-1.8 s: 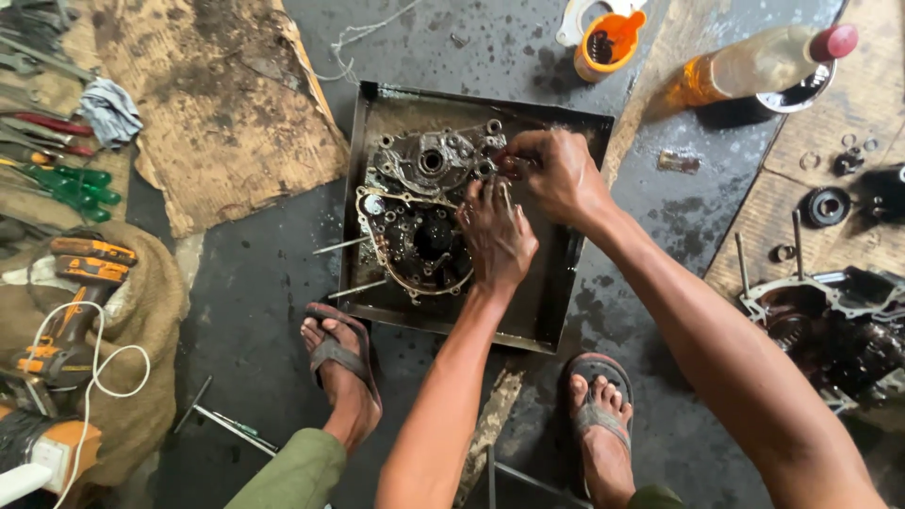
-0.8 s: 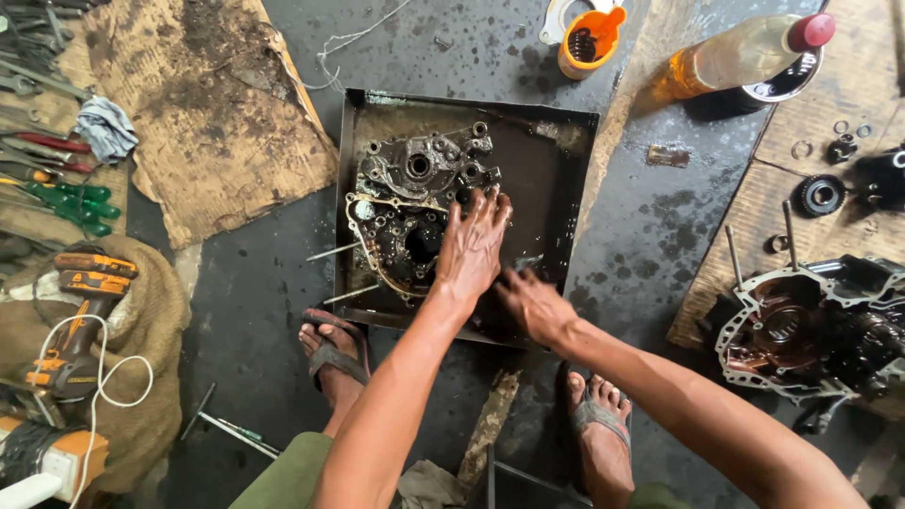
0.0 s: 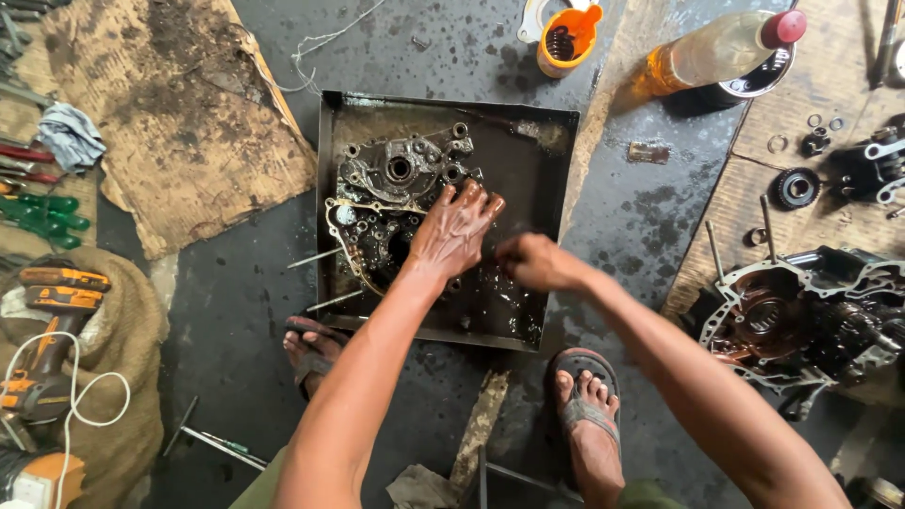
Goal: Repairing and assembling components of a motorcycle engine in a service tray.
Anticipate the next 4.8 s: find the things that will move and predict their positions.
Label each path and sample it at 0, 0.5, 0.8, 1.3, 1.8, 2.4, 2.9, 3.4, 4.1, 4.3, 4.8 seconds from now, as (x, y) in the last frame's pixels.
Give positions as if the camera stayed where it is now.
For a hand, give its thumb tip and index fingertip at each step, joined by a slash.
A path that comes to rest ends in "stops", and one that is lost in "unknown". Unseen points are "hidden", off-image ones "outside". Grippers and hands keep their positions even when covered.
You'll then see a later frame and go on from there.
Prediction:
small dark oil-soaked rag: (506, 260) (494, 181) (489, 179) (501, 178) (521, 259) (510, 285) (493, 209) (496, 193) (511, 275) (498, 309) (516, 284)
left hand: (477, 227)/(494, 193) (494, 230)/(496, 195) (496, 230)/(499, 201) (496, 227)/(501, 195) (480, 232)/(483, 199) (479, 229)/(480, 190) (477, 235)/(464, 190) (478, 236)/(483, 195) (473, 258)/(495, 231) (477, 254)/(498, 224) (479, 247)/(501, 220)
right hand: (512, 273)/(497, 257) (500, 181)/(479, 168) (490, 181)/(473, 169) (501, 187)/(488, 170) (518, 271)/(514, 248) (519, 297)/(500, 282) (500, 212)/(476, 202) (506, 204)/(474, 187) (517, 311)/(485, 277) (514, 326)/(488, 304) (521, 297)/(516, 287)

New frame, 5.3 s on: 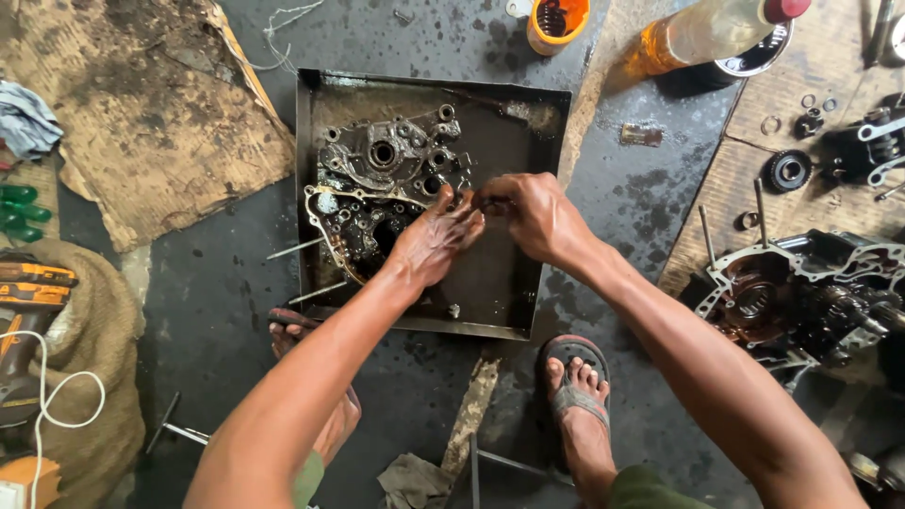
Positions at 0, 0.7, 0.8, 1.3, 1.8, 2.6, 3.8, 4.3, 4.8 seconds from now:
small dark oil-soaked rag: (495, 206) (487, 200) (488, 198) (503, 199) (515, 271) (517, 210) (486, 223) (522, 218) (514, 215)
left hand: (463, 241)/(489, 214) (461, 250)/(488, 216) (458, 244)/(486, 213) (464, 245)/(489, 210) (495, 243)/(496, 209) (494, 239)/(490, 207) (512, 248)/(500, 235) (488, 260)/(496, 215) (491, 259)/(489, 221)
right hand: (508, 206)/(482, 194) (486, 202)/(470, 190) (489, 203)/(471, 190) (512, 207)/(495, 189) (513, 296)/(506, 268) (511, 215)/(509, 199) (501, 233)/(483, 217) (529, 249)/(514, 209) (524, 236)/(506, 214)

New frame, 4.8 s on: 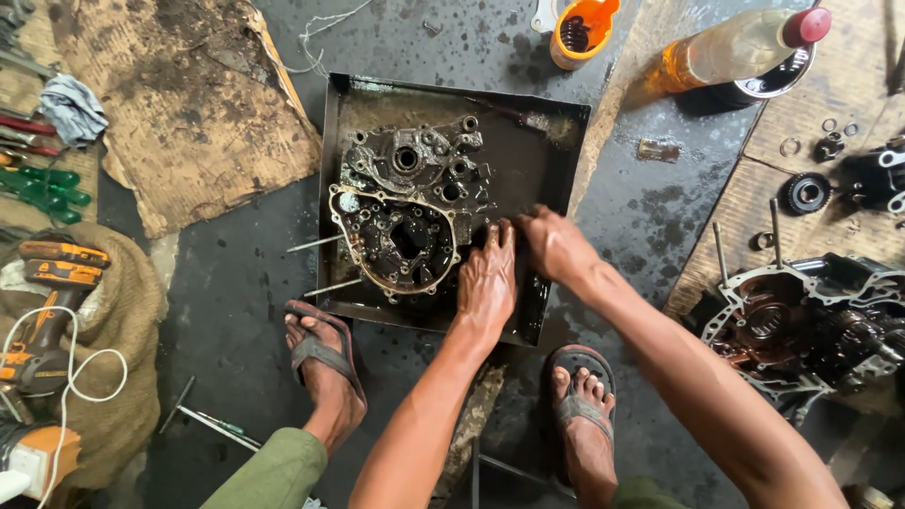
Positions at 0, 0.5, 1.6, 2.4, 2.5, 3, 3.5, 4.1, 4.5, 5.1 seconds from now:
small dark oil-soaked rag: (527, 221) (512, 225) (517, 253) (504, 138) (505, 133) (501, 129) (505, 130) (534, 191) (521, 239) (511, 153)
left hand: (502, 262)/(503, 224) (498, 227)/(487, 199) (474, 136)/(473, 122) (490, 143)/(486, 121) (489, 142)/(490, 132) (506, 166)/(484, 128) (502, 170)/(483, 136) (474, 142)/(467, 121) (468, 135)/(475, 122) (486, 130)/(482, 123)
right hand: (537, 242)/(520, 219) (511, 228)/(496, 215) (516, 274)/(502, 255) (497, 138)/(483, 124) (496, 133)/(481, 121) (498, 127)/(485, 114) (498, 129)/(487, 115) (535, 216)/(524, 176) (528, 253)/(519, 232) (491, 160)/(494, 159)

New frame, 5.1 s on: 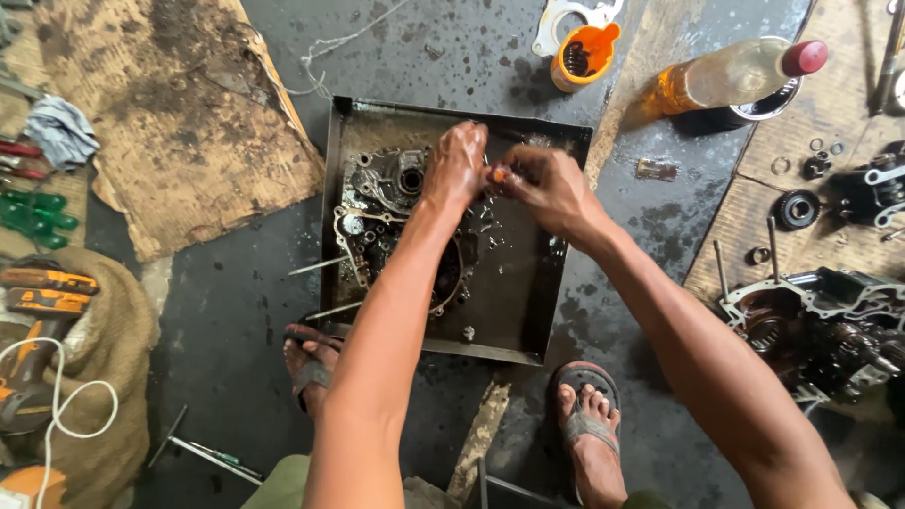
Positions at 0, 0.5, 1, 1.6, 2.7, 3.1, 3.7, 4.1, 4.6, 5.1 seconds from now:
small dark oil-soaked rag: (515, 173) (501, 154) (505, 152) (511, 153) (522, 240) (522, 172) (492, 163) (488, 159) (529, 200) (529, 251)
left hand: (485, 147)/(481, 140) (482, 163)/(484, 153) (482, 175)/(478, 152) (481, 146)/(473, 143) (451, 200)/(479, 173) (457, 204)/(471, 173) (463, 223)/(460, 147) (458, 225)/(458, 181) (473, 223)/(488, 150) (494, 199)/(515, 150)
right hand: (495, 179)/(497, 178) (491, 162)/(485, 150) (500, 162)/(485, 148) (505, 162)/(494, 150) (522, 255)/(508, 241) (513, 179)/(503, 165) (494, 169)/(470, 154) (484, 167)/(468, 156) (525, 205)/(513, 195) (522, 292)/(507, 270)

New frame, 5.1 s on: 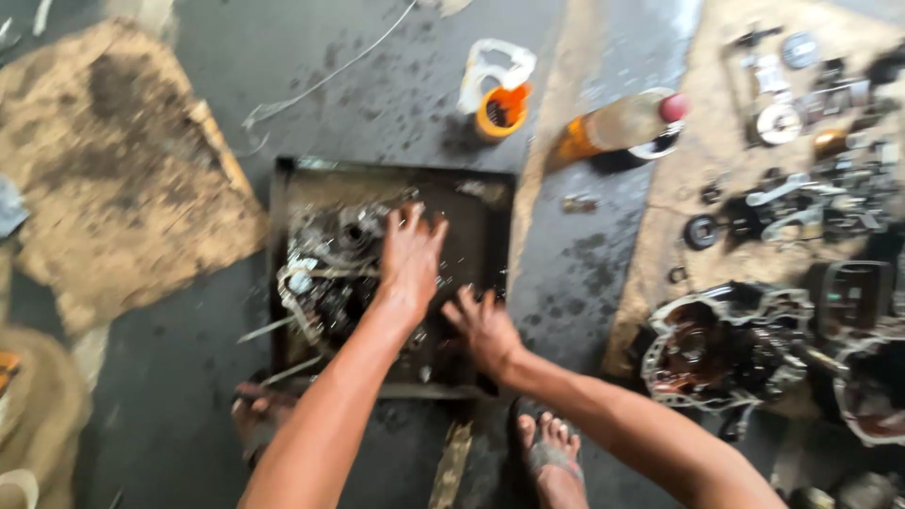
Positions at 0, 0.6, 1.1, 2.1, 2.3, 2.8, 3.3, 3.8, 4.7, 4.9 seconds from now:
small dark oil-soaked rag: (465, 303) (478, 302) (455, 220) (404, 247) (417, 240) (450, 317) (457, 339) (427, 259) (433, 265) (463, 263)
left hand: (423, 260)/(437, 213) (430, 245)/(440, 201) (424, 239)/(441, 200) (411, 270)/(412, 252) (400, 260)/(402, 247) (401, 276)/(412, 248) (416, 259)/(422, 232) (407, 270)/(416, 232) (405, 260)/(417, 228) (413, 267)/(421, 229)
right hand: (464, 343)/(447, 324) (480, 333)/(463, 321) (456, 234)/(447, 216) (408, 247)/(391, 236) (414, 240)/(406, 232) (452, 343)/(457, 290) (461, 347)/(446, 336) (428, 264)/(407, 253) (434, 265)/(421, 256) (469, 286)/(454, 268)

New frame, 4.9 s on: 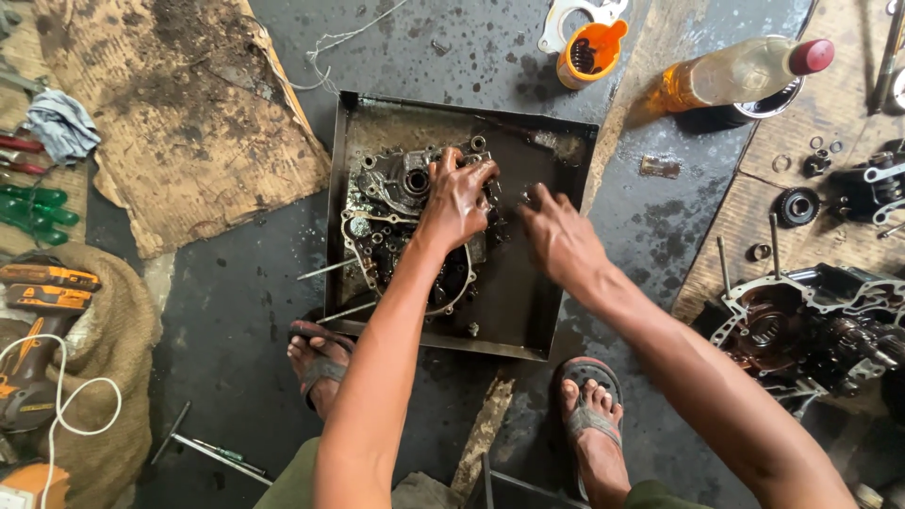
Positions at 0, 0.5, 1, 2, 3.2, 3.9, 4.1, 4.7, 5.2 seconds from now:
small dark oil-soaked rag: (533, 204) (533, 237) (531, 232) (517, 177) (527, 225) (533, 224) (533, 193) (530, 175) (557, 172)
left hand: (477, 203)/(491, 163) (471, 201)/(487, 168) (473, 206)/(492, 170) (474, 199)/(493, 159) (490, 223)/(472, 190) (495, 211)/(482, 191) (502, 208)/(485, 195) (514, 210)/(503, 182) (515, 210)/(501, 193)
right hand: (537, 229)/(522, 208) (538, 263)/(529, 220) (543, 252)/(526, 218) (521, 182)/(500, 166) (525, 256)/(509, 225) (527, 235)/(517, 230) (529, 196)/(511, 184) (518, 180)/(505, 171) (553, 200)/(545, 167)

